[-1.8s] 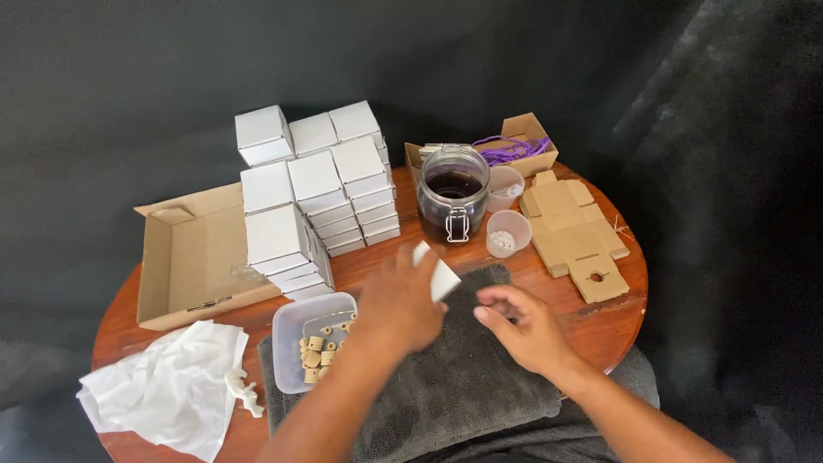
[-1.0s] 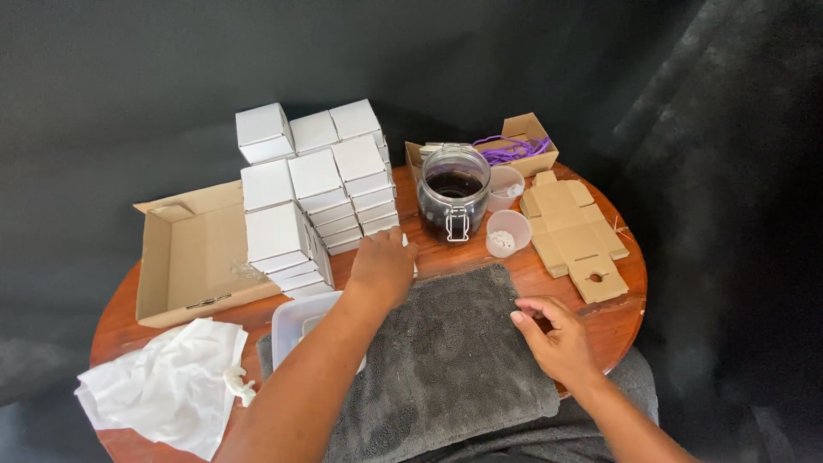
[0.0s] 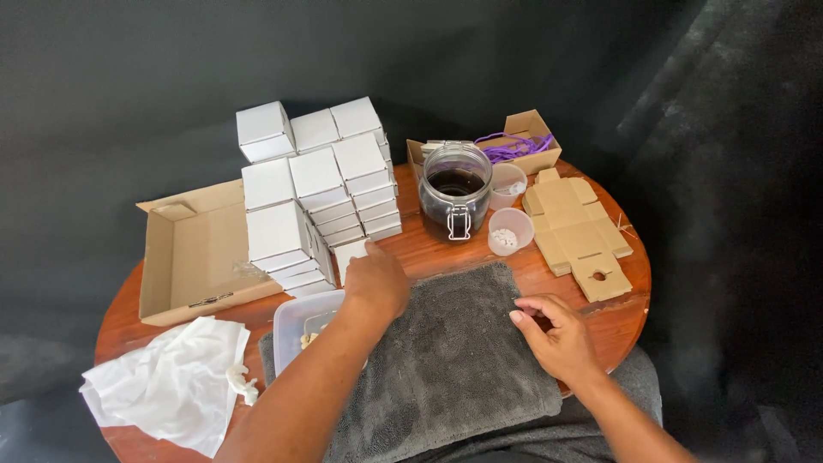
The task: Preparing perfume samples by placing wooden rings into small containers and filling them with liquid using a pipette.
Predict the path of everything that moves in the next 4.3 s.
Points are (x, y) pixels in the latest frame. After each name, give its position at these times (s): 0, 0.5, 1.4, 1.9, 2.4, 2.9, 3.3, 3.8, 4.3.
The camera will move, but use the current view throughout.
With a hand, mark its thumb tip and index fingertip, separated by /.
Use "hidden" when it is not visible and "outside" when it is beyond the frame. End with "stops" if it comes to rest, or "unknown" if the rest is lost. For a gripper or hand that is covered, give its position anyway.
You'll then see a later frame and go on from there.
small clear glass bottle: (243, 268) (243, 268) (243, 268) (243, 268) (243, 268) (244, 272) (246, 273) (216, 262) (482, 306)
left hand: (386, 293)/(381, 257) (407, 286)/(373, 251) (328, 335)/(326, 328) (319, 326)/(325, 326) (246, 270)/(223, 255) (242, 268)/(236, 267) (236, 270)/(237, 271) (212, 268)/(214, 258) (482, 310)/(481, 290)

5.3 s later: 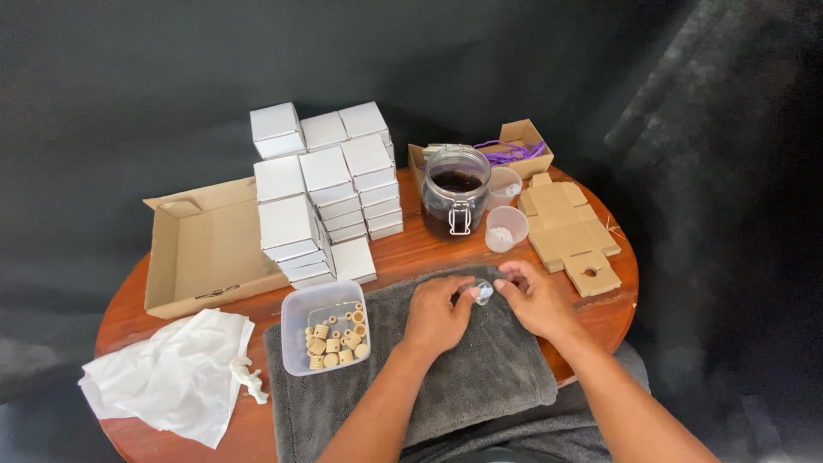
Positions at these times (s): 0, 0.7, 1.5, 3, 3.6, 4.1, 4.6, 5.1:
left hand: (472, 291)/(474, 281) (486, 304)/(478, 295) (485, 309)/(479, 301) stops
right hand: (501, 288)/(502, 270) (514, 284)/(510, 269) (522, 266)/(516, 254) (497, 288)/(494, 283) (493, 302)/(489, 299) (499, 292)/(493, 288) (491, 295)/(486, 292) (496, 301)/(495, 297)

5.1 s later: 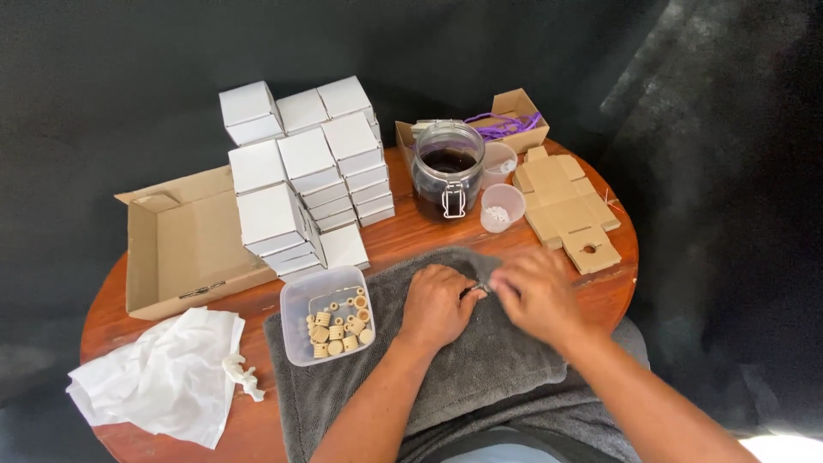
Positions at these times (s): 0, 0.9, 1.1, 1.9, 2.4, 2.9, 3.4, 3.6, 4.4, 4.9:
right hand: (494, 284)/(492, 280) (495, 280)/(490, 275) (481, 285)/(476, 281) (489, 286)/(483, 281) (502, 281)/(496, 277) (488, 292)/(485, 288) (494, 265)/(492, 258) (503, 260)/(500, 255) (493, 261)/(490, 258) (480, 289)/(477, 285)

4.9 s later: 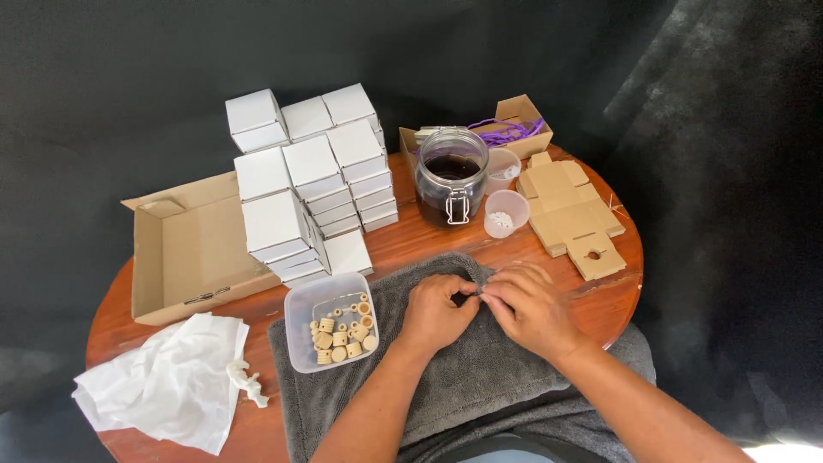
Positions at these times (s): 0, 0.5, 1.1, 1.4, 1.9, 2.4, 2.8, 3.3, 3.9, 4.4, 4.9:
right hand: (484, 295)/(481, 291) (484, 292)/(483, 287) (484, 281)/(478, 277) (479, 281)/(471, 274) (478, 292)/(469, 281) (490, 287)/(480, 276) (503, 275)/(495, 269) (497, 273)/(491, 266) (499, 268)/(488, 261) (492, 284)/(484, 276) (499, 286)/(490, 281)

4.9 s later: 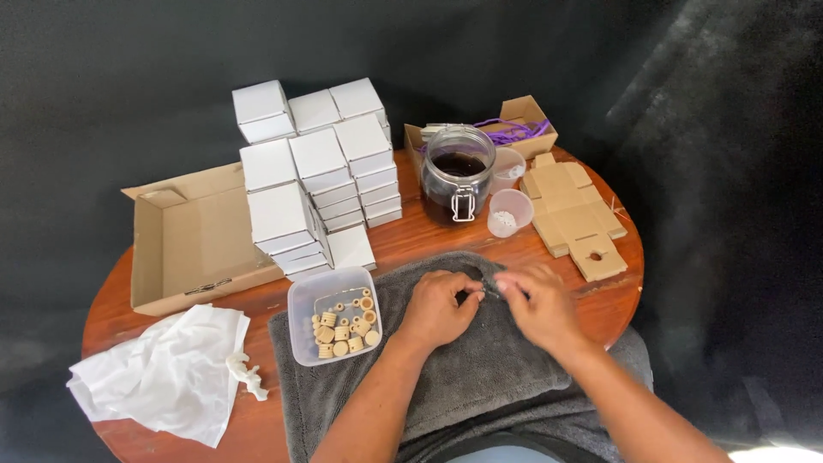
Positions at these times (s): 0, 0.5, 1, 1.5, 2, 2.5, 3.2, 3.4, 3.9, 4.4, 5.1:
right hand: (502, 284)/(493, 279) (484, 289)/(476, 284) (491, 278)/(480, 273) (505, 275)/(495, 269) (499, 301)/(494, 294) (508, 295)/(503, 293) (496, 302)/(492, 286) (501, 276)/(494, 265) (486, 291)/(480, 261) (494, 280)/(481, 269) (490, 282)/(480, 274)

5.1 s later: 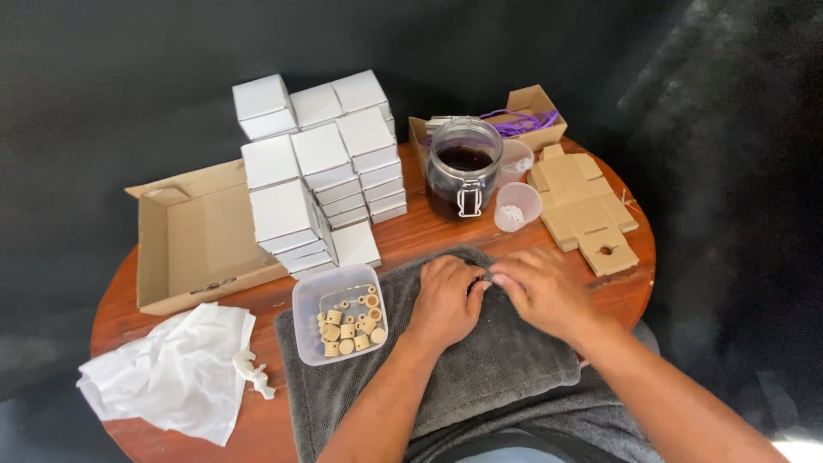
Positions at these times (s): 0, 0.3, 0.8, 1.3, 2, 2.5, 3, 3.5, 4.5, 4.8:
right hand: (497, 278)/(487, 270) (504, 274)/(492, 268) (513, 276)/(508, 269) (514, 273)/(507, 267) (514, 274)/(507, 265) (504, 281)/(496, 270) (488, 289)/(482, 281) (494, 280)/(483, 277) (522, 262)/(514, 252) (494, 285)/(485, 278)

